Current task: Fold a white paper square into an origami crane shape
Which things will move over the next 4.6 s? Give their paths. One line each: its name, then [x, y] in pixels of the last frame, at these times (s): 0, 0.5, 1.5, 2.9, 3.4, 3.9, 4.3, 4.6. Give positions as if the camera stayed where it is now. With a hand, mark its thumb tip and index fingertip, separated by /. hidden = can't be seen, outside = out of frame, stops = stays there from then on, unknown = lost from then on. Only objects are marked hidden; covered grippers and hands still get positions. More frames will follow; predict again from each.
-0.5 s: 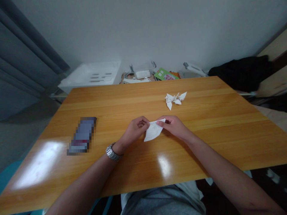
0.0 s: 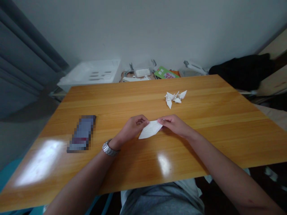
white folded origami paper: [151, 128] [152, 133] [154, 132] [154, 131] [154, 131] [155, 133] [156, 131] [155, 133]
left hand: [150, 122]/[148, 125] [152, 124]/[151, 127] [149, 124]/[152, 124] [151, 123]/[151, 124] [147, 120]/[151, 117] [153, 125]/[152, 125] [151, 125]/[151, 126] [153, 126]/[152, 127]
right hand: [158, 121]/[155, 127] [154, 126]/[153, 129] [153, 129]/[153, 132] [154, 129]/[154, 132] [155, 129]/[154, 131] [155, 129]/[156, 133] [155, 125]/[155, 128] [154, 127]/[154, 130]

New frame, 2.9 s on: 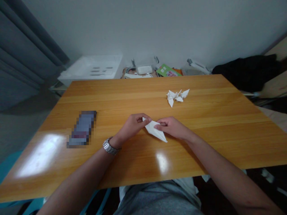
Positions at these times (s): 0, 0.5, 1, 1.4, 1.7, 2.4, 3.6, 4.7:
white folded origami paper: [154, 129] [154, 129] [155, 131] [156, 129] [156, 131] [154, 125] [153, 120] [155, 125]
left hand: [151, 120]/[151, 122] [148, 118]/[151, 115] [154, 123]/[152, 123] [152, 122]/[151, 123] [154, 124]/[153, 125] [151, 120]/[150, 121] [149, 119]/[145, 119] [152, 122]/[152, 120]
right hand: [154, 127]/[154, 130] [155, 127]/[154, 129] [155, 127]/[156, 131] [156, 123]/[155, 126] [155, 125]/[154, 128] [157, 122]/[156, 126] [156, 121]/[156, 117] [156, 121]/[156, 122]

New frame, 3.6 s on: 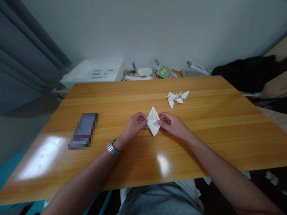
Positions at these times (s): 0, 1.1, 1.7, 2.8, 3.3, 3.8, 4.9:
left hand: [150, 120]/[146, 120] [153, 124]/[153, 122] [155, 124]/[155, 124] [150, 120]/[149, 121] [151, 120]/[153, 116] [152, 121]/[152, 117] [153, 119]/[151, 120]

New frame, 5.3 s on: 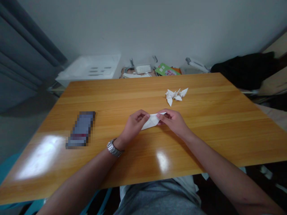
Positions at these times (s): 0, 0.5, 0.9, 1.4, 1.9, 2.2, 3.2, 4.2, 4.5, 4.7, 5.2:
white folded origami paper: [152, 121] [152, 123] [152, 122] [152, 126] [152, 125] [150, 122] [150, 124] [151, 120] [155, 127] [154, 124] [155, 123]
left hand: [151, 116]/[148, 119] [154, 119]/[151, 120] [152, 118]/[150, 120] [154, 120]/[151, 123] [152, 120]/[149, 122] [150, 118]/[147, 120] [150, 119]/[149, 121] [147, 115]/[145, 116] [150, 120]/[149, 121] [148, 115]/[148, 116] [147, 113]/[148, 114]
right hand: [157, 116]/[156, 117] [156, 117]/[156, 118] [158, 115]/[156, 118] [155, 119]/[154, 120] [159, 114]/[155, 123] [161, 112]/[155, 117] [157, 119]/[152, 122] [156, 118]/[156, 121] [154, 121]/[154, 125] [155, 119]/[154, 124] [155, 119]/[155, 123]

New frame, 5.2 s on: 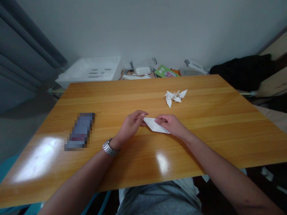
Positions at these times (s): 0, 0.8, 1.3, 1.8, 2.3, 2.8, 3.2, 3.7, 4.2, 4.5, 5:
left hand: [146, 115]/[148, 115] [146, 118]/[146, 119] [145, 117]/[145, 118] [152, 125]/[151, 121] [148, 124]/[150, 118] [148, 125]/[151, 117] [149, 128]/[149, 120] [150, 127]/[150, 120] [150, 128]/[149, 122] [149, 122]/[147, 124] [148, 126]/[150, 120]
right hand: [154, 120]/[155, 125] [155, 121]/[155, 127] [156, 121]/[154, 120] [157, 120]/[155, 121] [155, 124]/[153, 126] stops

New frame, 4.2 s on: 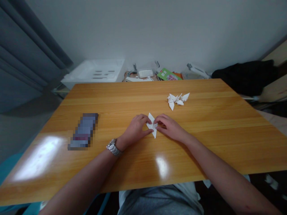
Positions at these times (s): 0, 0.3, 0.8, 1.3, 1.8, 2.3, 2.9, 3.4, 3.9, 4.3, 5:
left hand: [153, 131]/[151, 124] [151, 124]/[149, 126] [150, 128]/[153, 122] [150, 130]/[154, 122] [150, 131]/[153, 121] [150, 131]/[153, 121] [153, 129]/[152, 125] [149, 126]/[151, 125] [149, 123]/[149, 124] [149, 122]/[147, 124] [146, 121]/[148, 119]
right hand: [157, 127]/[154, 125] [157, 127]/[156, 126] [158, 127]/[158, 127] [157, 134]/[155, 133] [158, 133]/[156, 134] [158, 132]/[158, 134] [157, 124]/[157, 126] [155, 133]/[153, 125] [156, 124]/[156, 127] [156, 123]/[157, 125] [157, 123]/[154, 119]

